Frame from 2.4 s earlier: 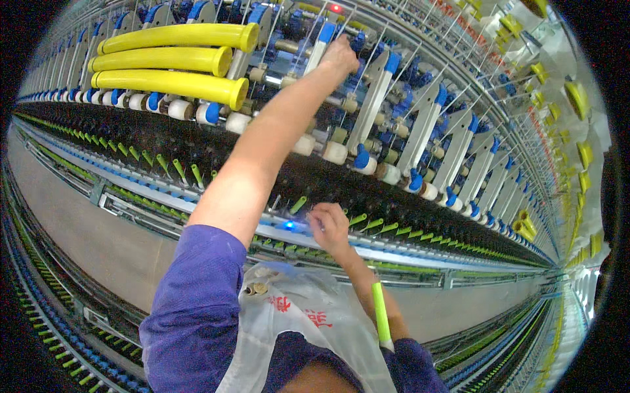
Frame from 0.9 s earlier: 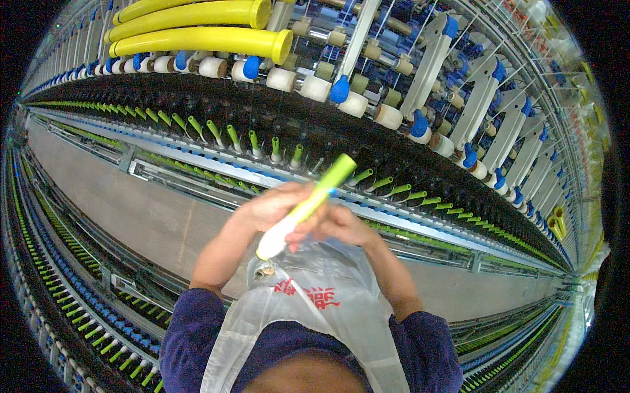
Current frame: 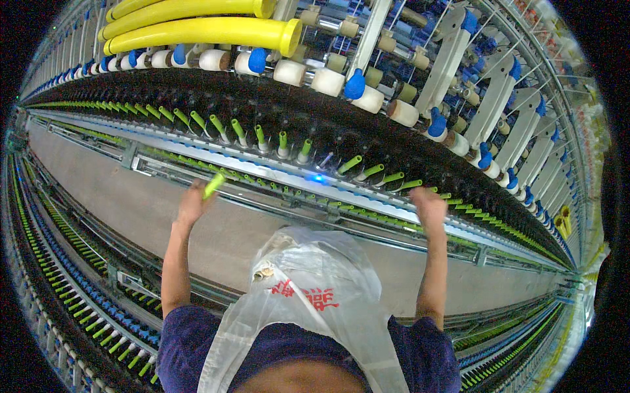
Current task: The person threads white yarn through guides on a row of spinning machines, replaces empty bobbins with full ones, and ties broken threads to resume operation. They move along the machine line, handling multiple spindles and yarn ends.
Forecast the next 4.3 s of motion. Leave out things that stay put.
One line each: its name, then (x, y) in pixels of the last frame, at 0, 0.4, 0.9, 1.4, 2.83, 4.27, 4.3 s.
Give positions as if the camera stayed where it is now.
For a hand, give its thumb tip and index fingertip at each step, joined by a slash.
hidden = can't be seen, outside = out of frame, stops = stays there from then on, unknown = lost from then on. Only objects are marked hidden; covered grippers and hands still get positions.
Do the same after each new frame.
green spindle tube with white yarn: (211, 189) (196, 195) (211, 164) (338, 158) (306, 150) hidden hidden
left hand: (218, 197)/(212, 190) (196, 177)/(203, 178) (217, 168)/(212, 161) (340, 160)/(334, 153) (363, 139)/(360, 136) (431, 221)/(436, 216) (429, 223)/(434, 219)
right hand: (419, 192)/(418, 193) (326, 196)/(326, 184) (326, 178)/(328, 169) (370, 121)/(354, 127) (384, 162)/(389, 161) (467, 283)/(473, 280) (460, 289)/(467, 287)

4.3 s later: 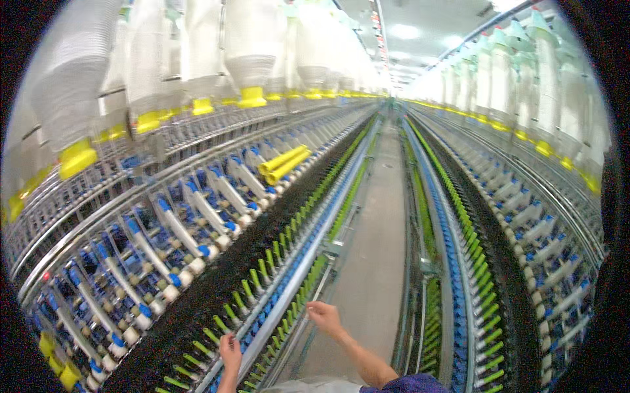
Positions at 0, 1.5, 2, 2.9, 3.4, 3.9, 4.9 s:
yellow bobbin tube: hidden hidden hidden (313, 76) (312, 76) (340, 135) (360, 140)
wad of leftover white roving: hidden hidden hidden hidden hidden (339, 124) (367, 128)
left hand: (237, 339)/(234, 334) (360, 342)/(359, 341) (365, 285)/(363, 286) (322, 134)/(321, 137) (292, 117)/(289, 117) (335, 110)/(331, 107) (365, 159)/(359, 157)
right hand: (308, 312)/(309, 302) (421, 352)/(422, 351) (413, 274)/(414, 274) (348, 144)/(348, 143) (320, 87)/(316, 85) (344, 135)/(337, 134) (365, 127)/(361, 126)

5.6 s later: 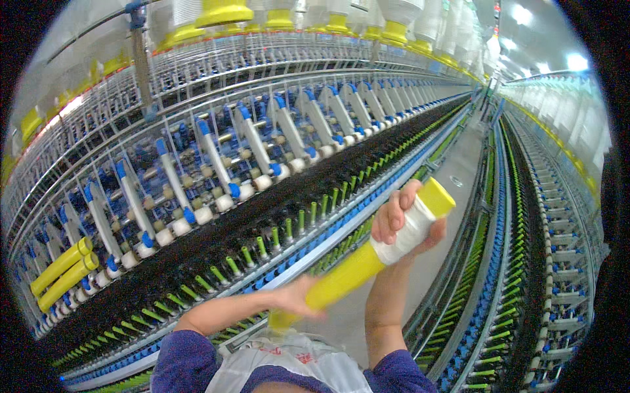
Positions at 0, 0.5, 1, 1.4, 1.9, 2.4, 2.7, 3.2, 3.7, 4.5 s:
yellow bobbin tube: (359, 263) (434, 247) (424, 183) (415, 160) (362, 121) stops
wad of leftover white roving: (404, 231) (474, 235) (462, 148) (471, 129) (440, 136) hidden hidden hidden hidden hidden
yellow bobbin with thin white roving layer: hidden hidden hidden hidden hidden hidden hidden outside (290, 83) (359, 111)
left hand: (314, 325)/(331, 309) (381, 293)/(390, 275) (396, 229)/(401, 213) (393, 172)/(396, 161) (389, 130)/(382, 121) (373, 266)/(371, 268) (341, 200)/(337, 201) (277, 15)/(274, 11) (272, 68)/(268, 67) (350, 115)/(349, 104)
right hand: (449, 225)/(411, 204) (513, 245)/(483, 208) (475, 147)/(474, 135) (462, 127)/(470, 125) (429, 142)/(435, 135) (382, 169)/(377, 163) (324, 116)/(317, 110) (266, 21)/(270, 17) (295, 132)/(288, 127) (545, 173)/(553, 176)

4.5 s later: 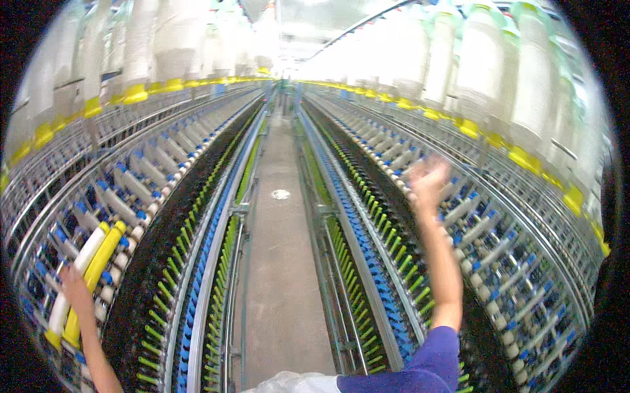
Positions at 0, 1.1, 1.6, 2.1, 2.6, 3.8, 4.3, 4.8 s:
full white roving bobbin: hidden (190, 176) (110, 335) hidden hidden hidden hidden hidden
left hand: (80, 278)/(71, 263) (246, 298)/(244, 281) (66, 346)/(69, 332) unknown
right hand: (409, 173)/(424, 169) (217, 312)/(214, 277) (169, 383)/(156, 367) unknown

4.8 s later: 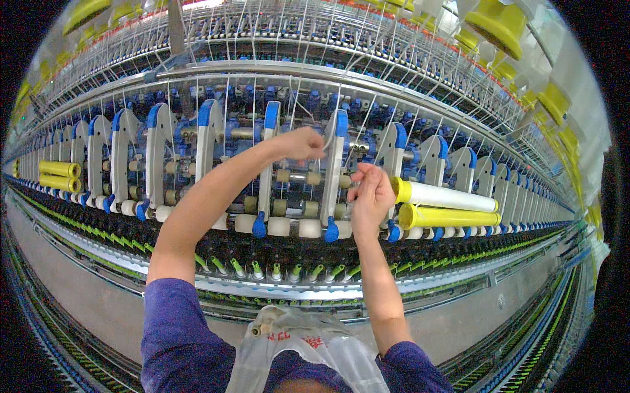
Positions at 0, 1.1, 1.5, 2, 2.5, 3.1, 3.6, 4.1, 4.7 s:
full white roving bobbin: hidden hidden hidden hidden hidden hidden (545, 297) (524, 326) outside
strand of white roving: (333, 142) (204, 247) (452, 305) (421, 352) hidden hidden hidden hidden hidden
left hand: (326, 153)/(317, 156) (83, 181)/(77, 171) (428, 294)/(457, 284) (431, 348)/(421, 353) (452, 347)/(451, 344) (571, 311)/(578, 290) (540, 312)/(546, 290) (515, 360)/(521, 329) outside
right hand: (374, 168)/(359, 168) (291, 297)/(294, 292) (490, 308)/(480, 308) (472, 389)/(474, 382) unknown

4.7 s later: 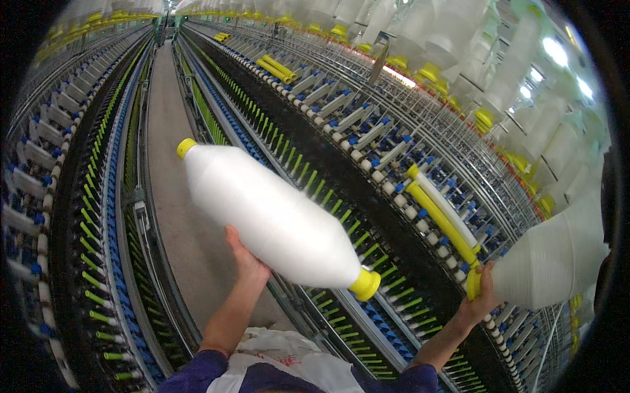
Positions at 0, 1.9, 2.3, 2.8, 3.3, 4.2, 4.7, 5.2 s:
full white roving bobbin: (274, 218) (354, 128) stops
full white roving bobbin: (556, 257) (350, 39) (358, 5) (368, 16) hidden hidden hidden hidden
left hand: (228, 222)/(247, 209) (328, 59)/(331, 47) (352, 18)/(350, 9) (352, 6)/(351, 5) (375, 32)/(375, 24) (340, 119)/(342, 119) (344, 113)/(347, 113) (339, 121)/(339, 122)
right hand: (487, 271)/(490, 263) (326, 80)/(337, 79) (350, 34)/(355, 32) (355, 37)/(365, 37) (387, 45)/(392, 47) (364, 87)/(369, 90) (368, 93)/(369, 86) (367, 94)/(368, 86)

